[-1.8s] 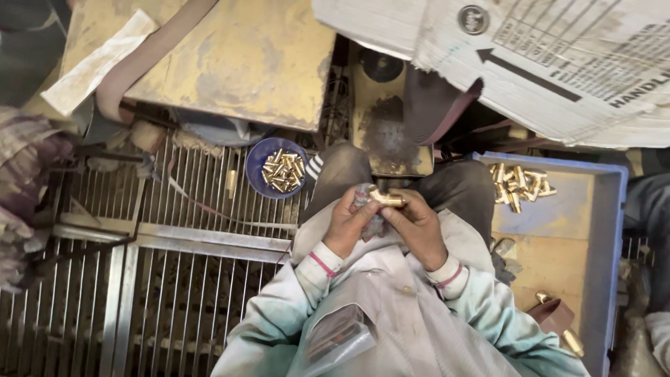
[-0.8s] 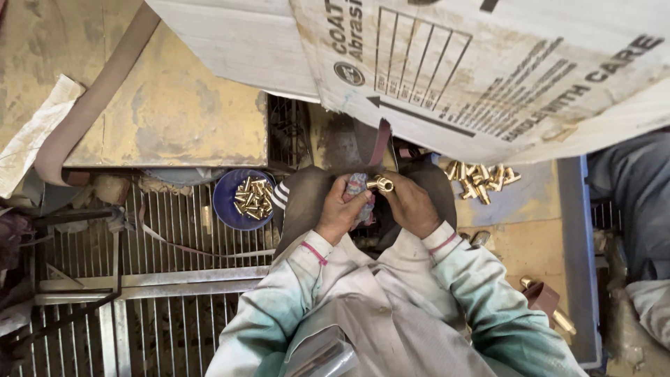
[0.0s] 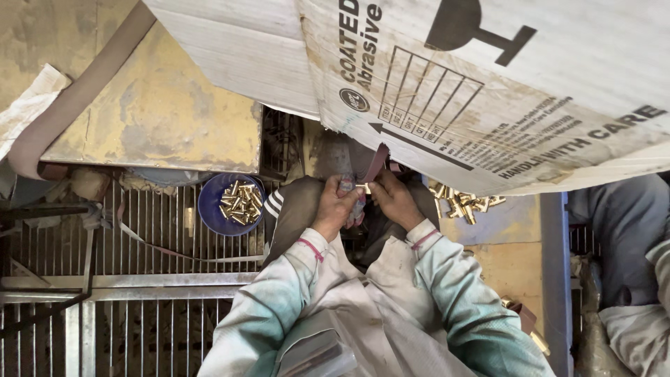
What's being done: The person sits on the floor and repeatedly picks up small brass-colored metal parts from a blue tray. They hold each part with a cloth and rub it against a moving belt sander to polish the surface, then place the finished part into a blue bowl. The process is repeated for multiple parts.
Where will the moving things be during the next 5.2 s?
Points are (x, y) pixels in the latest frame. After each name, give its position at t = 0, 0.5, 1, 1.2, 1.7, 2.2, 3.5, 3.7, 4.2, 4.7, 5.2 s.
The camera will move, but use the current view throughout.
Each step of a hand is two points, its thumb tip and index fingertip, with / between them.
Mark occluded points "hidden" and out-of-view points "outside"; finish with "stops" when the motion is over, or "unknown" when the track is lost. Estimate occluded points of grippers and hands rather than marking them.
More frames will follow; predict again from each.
blue and pink cloth wad: (350, 195) (350, 217) (289, 250) (266, 259) (291, 242) (292, 234) (338, 245) (372, 264) (313, 259) (302, 255) (306, 255)
brass elbow fitting: (365, 187) (380, 220) (306, 233) (223, 227) hidden hidden hidden hidden hidden hidden hidden
left hand: (359, 191)/(351, 182) (364, 233)/(351, 198) (293, 243)/(293, 232) (263, 251)/(267, 245) (301, 240)/(295, 228) (294, 229)/(294, 223) (350, 249)/(343, 237) (382, 275)/(375, 257) (325, 268)/(324, 254) (312, 261)/(308, 247) (315, 260)/(312, 245)
right hand: (371, 185)/(369, 178) (379, 230)/(379, 208) (336, 259)/(332, 231) (329, 259)/(324, 234) (333, 263)/(331, 258) (325, 283)/(318, 281) (347, 280)/(340, 274) (354, 276)/(347, 272) (340, 276)/(337, 264) (331, 265)/(331, 260) (362, 265)/(364, 247)

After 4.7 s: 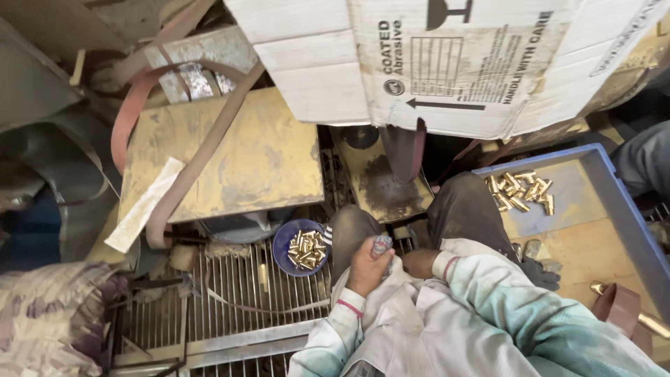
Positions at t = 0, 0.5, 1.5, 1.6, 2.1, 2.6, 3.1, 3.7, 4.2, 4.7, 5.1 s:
blue and pink cloth wad: (381, 247) (385, 245) (366, 229) (358, 230) (369, 227) (404, 226) (405, 206) (399, 193) stops
brass elbow fitting: hidden hidden hidden hidden (523, 213) (425, 222) (422, 197) (414, 183) (415, 183) (414, 188) (415, 191)
left hand: (391, 249)/(385, 240) (394, 247)/(388, 237) (378, 239)/(359, 215) (373, 239)/(351, 219) (381, 228)/(374, 219) (417, 227)/(411, 215) (413, 204)/(405, 199) (408, 186)/(400, 184) stops
right hand: (405, 271)/(403, 269) (439, 244)/(435, 230) (475, 201)/(480, 199) (475, 201)/(480, 200) (532, 204)/(513, 197) (426, 229)/(423, 208) (432, 201)/(427, 183) (424, 186)/(416, 173) (418, 187)/(415, 176) (417, 190)/(413, 179) (416, 184)/(411, 189)

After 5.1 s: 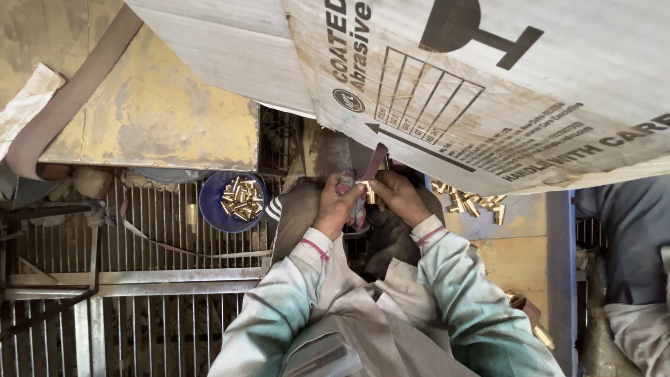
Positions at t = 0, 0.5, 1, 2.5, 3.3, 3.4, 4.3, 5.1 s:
blue and pink cloth wad: (350, 191) (348, 192) (359, 231) (348, 190) (350, 220) (351, 217) (347, 191) (347, 191)
brass elbow fitting: (368, 191) (369, 193) (385, 232) (367, 187) (375, 224) (373, 222) (368, 189) (367, 186)
left hand: (361, 185)/(354, 180) (363, 194)/(349, 180) (373, 244)/(366, 213) (361, 188)/(352, 178) (362, 221)/(361, 206) (362, 218)/(361, 206) (360, 188)/(352, 180) (359, 188)/(350, 179)
right hand: (372, 182)/(366, 182) (374, 182)/(369, 186) (388, 241)/(390, 220) (370, 187)/(368, 175) (384, 224)/(379, 205) (384, 231)/(382, 207) (381, 194)/(373, 177) (368, 189)/(370, 174)

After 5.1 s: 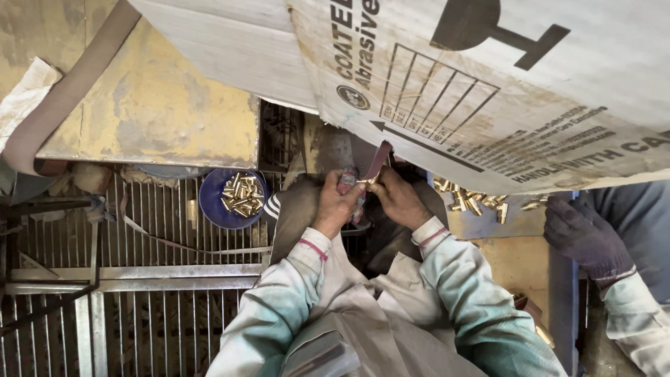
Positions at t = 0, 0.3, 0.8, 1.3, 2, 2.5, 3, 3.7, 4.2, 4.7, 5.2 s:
blue and pink cloth wad: (350, 187) (349, 188) (347, 185) (338, 221) (244, 252) (353, 248) (368, 236) (364, 234) (347, 252) (346, 233) (355, 201)
brass elbow fitting: (370, 182) (367, 183) (368, 179) (364, 240) hidden hidden hidden hidden hidden hidden hidden
brass elbow fitting: hidden hidden hidden hidden hidden hidden hidden (487, 216) (373, 255) (371, 234) (375, 193)
left hand: (362, 185)/(353, 175) (362, 184)/(353, 176) (359, 181)/(350, 175) (335, 225)/(336, 194) (245, 238)/(247, 237) (364, 250)/(361, 239) (379, 244)/(374, 232) (374, 235)/(371, 224) (354, 255)/(358, 237) (359, 236)/(356, 217) (364, 203)/(357, 190)
right hand: (371, 185)/(373, 170) (372, 180)/(375, 161) (372, 169)/(365, 176) (371, 250)/(382, 245) (352, 265)/(352, 255) (457, 216)/(463, 209) (444, 184)/(444, 170) (505, 213)/(496, 201) (370, 268)/(368, 243) (374, 239)/(375, 223) (387, 199)/(383, 187)

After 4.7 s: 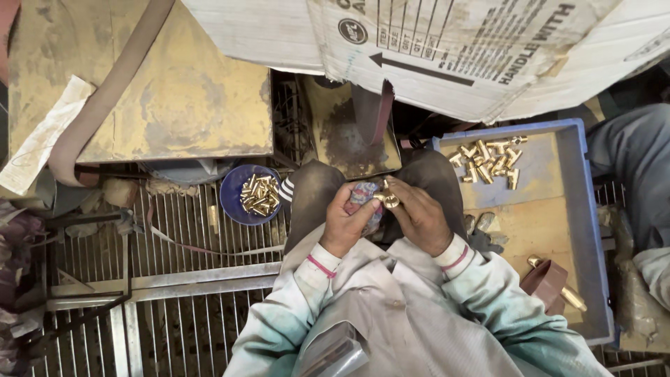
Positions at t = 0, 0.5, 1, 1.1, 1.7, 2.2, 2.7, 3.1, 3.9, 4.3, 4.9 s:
blue and pink cloth wad: (363, 201) (369, 174) (366, 165) (365, 163) (363, 166) (365, 165) (362, 161) (369, 182) (367, 181) (364, 168) (362, 167)
brass elbow fitting: (387, 198) (387, 162) (383, 156) (382, 155) (380, 159) (384, 164) (383, 155) (396, 179) (389, 181) (384, 162) (384, 157)
left hand: (376, 203)/(371, 185) (377, 173)/(369, 164) (376, 159)/(368, 153) (376, 158)/(367, 152) (374, 159)/(366, 154) (377, 159)/(368, 156) (374, 157)/(365, 152) (387, 193)/(368, 162) (376, 182)/(369, 168) (375, 165)/(366, 158) (373, 162)/(364, 154)
right hand: (391, 201)/(391, 183) (399, 166)/(394, 153) (391, 160)/(385, 148) (389, 159)/(385, 147) (384, 162)/(383, 150) (385, 154)/(379, 150) (385, 141)/(380, 153) (400, 185)/(396, 166) (400, 184)/(393, 164) (397, 165)/(388, 150) (385, 163)/(386, 151)

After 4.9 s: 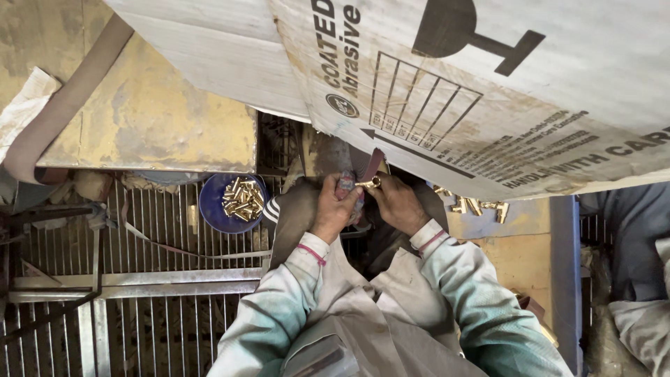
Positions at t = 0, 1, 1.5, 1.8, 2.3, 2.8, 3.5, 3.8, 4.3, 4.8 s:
blue and pink cloth wad: (348, 192) (346, 190) (336, 215) (322, 243) (267, 254) (357, 250) (365, 247) (358, 237) (345, 251) (347, 242)
brass elbow fitting: (372, 183) (365, 184) (365, 226) (343, 241) hidden hidden hidden hidden hidden hidden
brass elbow fitting: hidden hidden hidden hidden hidden hidden hidden (460, 213) (363, 249) (369, 243)
left hand: (360, 188)/(351, 178) (356, 185)/(348, 177) (336, 217)/(330, 192) (325, 245)/(330, 217) (257, 241)/(266, 237) (367, 252)/(366, 243) (373, 257)/(371, 241) (368, 249)/(365, 229) (358, 258)/(352, 239) (361, 250)/(360, 232)
right hand: (372, 190)/(374, 177) (370, 174)/(363, 181) (372, 234)/(384, 222) (351, 258)/(361, 252) (353, 249)/(349, 238) (460, 210)/(465, 203) (432, 193)/(431, 187) (470, 208)/(465, 203) (370, 249)/(361, 230) (373, 252)/(371, 234)

